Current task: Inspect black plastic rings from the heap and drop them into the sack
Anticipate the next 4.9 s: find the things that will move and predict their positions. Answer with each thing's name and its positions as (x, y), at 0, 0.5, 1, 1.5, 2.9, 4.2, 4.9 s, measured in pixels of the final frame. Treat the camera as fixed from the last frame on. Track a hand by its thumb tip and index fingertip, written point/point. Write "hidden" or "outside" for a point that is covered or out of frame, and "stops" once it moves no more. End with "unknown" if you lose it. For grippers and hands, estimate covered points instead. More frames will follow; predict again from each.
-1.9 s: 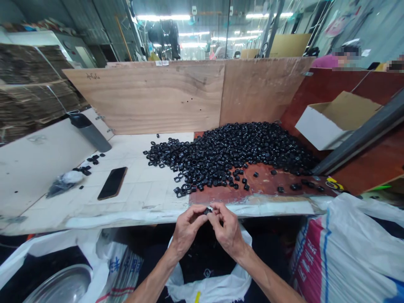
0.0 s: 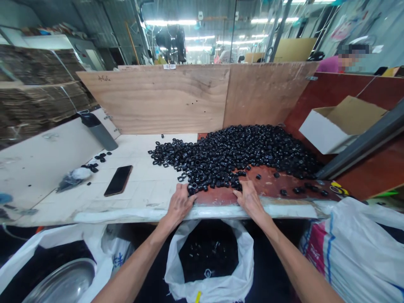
black plastic ring: hidden (227, 197) (219, 197) (215, 199) (202, 200) stops
left hand: (194, 194)/(190, 186) (202, 203)/(202, 198) (199, 202)/(201, 196) (194, 198)/(195, 194) (201, 205)/(203, 197) stops
right hand: (237, 190)/(237, 182) (228, 199)/(225, 197) (220, 200)/(219, 200) (214, 202)/(212, 198) (206, 201)/(204, 201) (205, 202)/(202, 200) (204, 207)/(205, 207)

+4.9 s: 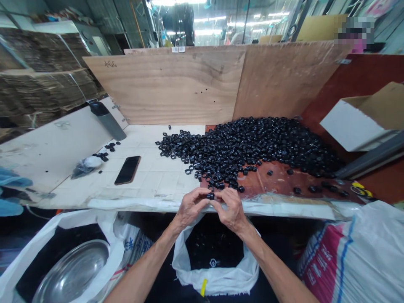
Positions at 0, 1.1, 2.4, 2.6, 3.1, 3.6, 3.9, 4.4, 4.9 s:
black plastic ring: (211, 196) (212, 210) hidden hidden hidden hidden hidden hidden hidden
left hand: (209, 200)/(211, 194) (213, 216)/(215, 210) (209, 192)/(208, 187) (207, 188)/(208, 184) (207, 189)/(209, 183) (220, 195)/(224, 193) (215, 192)/(214, 189) (212, 193)/(210, 187) (216, 195)/(215, 188)
right hand: (213, 201)/(214, 201) (218, 212)/(217, 213) (229, 194)/(225, 194) (233, 191)/(230, 189) (222, 193)/(218, 191) (228, 189)/(221, 182) (222, 189)/(219, 185) (222, 192)/(221, 184) (226, 189)/(223, 180)

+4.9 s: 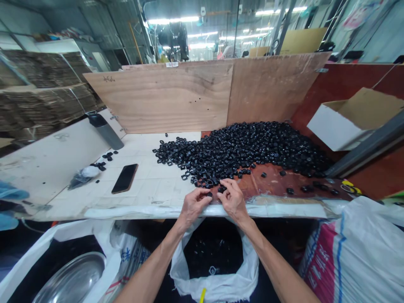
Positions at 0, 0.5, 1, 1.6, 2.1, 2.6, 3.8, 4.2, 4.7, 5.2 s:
black plastic ring: (222, 189) (216, 195) (211, 200) (212, 191) (208, 195) (206, 194) stops
small black plastic piece: (209, 194) (190, 193) (192, 190) (201, 192) (204, 194) hidden hidden hidden hidden hidden
left hand: (212, 199)/(210, 192) (198, 193)/(196, 188) (197, 191)/(198, 185) (204, 196)/(204, 187) (206, 198)/(205, 191) (206, 198)/(206, 193) (204, 197)/(205, 191) (204, 198)/(205, 192) stops
right hand: (221, 193)/(219, 184) (217, 197)/(213, 194) (211, 203)/(206, 199) (211, 195)/(211, 190) (210, 196)/(208, 193) (209, 196)/(207, 194) (209, 198)/(206, 195) (209, 197)/(206, 200) stops

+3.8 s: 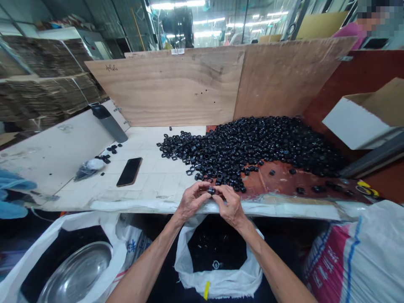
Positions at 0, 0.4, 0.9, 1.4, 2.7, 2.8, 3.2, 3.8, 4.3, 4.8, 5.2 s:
left hand: (211, 194)/(211, 188) (210, 195)/(211, 189) (210, 195)/(210, 189) (211, 198)/(211, 191) (205, 206)/(206, 206) (206, 190)/(209, 185) (209, 186)/(212, 188) (212, 193)/(215, 187) stops
right hand: (215, 195)/(213, 192) (215, 194)/(212, 197) (216, 193)/(212, 195) (215, 193)/(213, 195) (221, 203)/(219, 204) (220, 191)/(216, 187) (218, 188)/(217, 187) (215, 192)/(215, 189) (217, 189)/(217, 182) (216, 189)/(216, 182) (216, 191)/(214, 190)

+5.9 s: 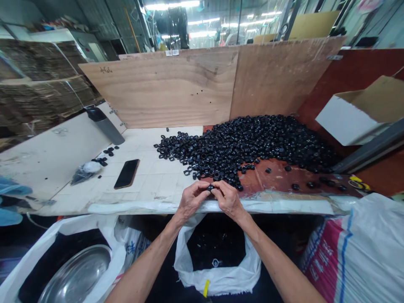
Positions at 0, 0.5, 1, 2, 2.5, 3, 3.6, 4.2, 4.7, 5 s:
black plastic ring: (210, 187) (209, 187) (213, 191) (210, 188) (210, 190) (208, 186) (209, 199) (210, 220) (211, 221) (212, 223)
left hand: (210, 192)/(209, 187) (210, 191)/(208, 186) (212, 193)/(212, 190) (210, 191)/(208, 186) (209, 192)/(210, 188) (208, 190)/(206, 185) (209, 203)/(208, 197) (208, 226)/(207, 220) stops
right hand: (215, 189)/(210, 187) (213, 188)/(211, 187) (216, 185)/(212, 182) (214, 189)/(210, 188) (213, 187)/(210, 193) (212, 190)/(212, 192) (214, 199)/(212, 200) (214, 223)/(213, 227) (215, 220)/(214, 227) (216, 225)/(214, 226)

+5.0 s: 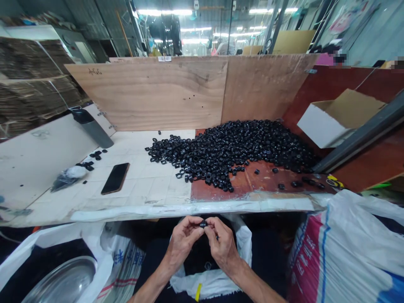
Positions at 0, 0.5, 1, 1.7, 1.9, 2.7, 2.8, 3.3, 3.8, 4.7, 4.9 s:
black plastic ring: hidden hidden hidden (226, 191) (220, 190) (205, 190) (205, 190) (206, 191) (204, 190) stops
left hand: (202, 228)/(202, 223) (199, 246)/(210, 242) (206, 186)/(211, 180) (201, 192)/(204, 183) (202, 190)/(205, 185) (204, 194)/(205, 188) stops
right hand: (208, 226)/(205, 227) (207, 238)/(209, 238) (235, 192)/(230, 186) (226, 192)/(224, 189) (218, 192)/(217, 188) (208, 192)/(206, 188) (208, 192)/(206, 189) (209, 192)/(207, 188) (207, 189)/(206, 192) (206, 190)/(202, 189) (206, 189)/(203, 192)

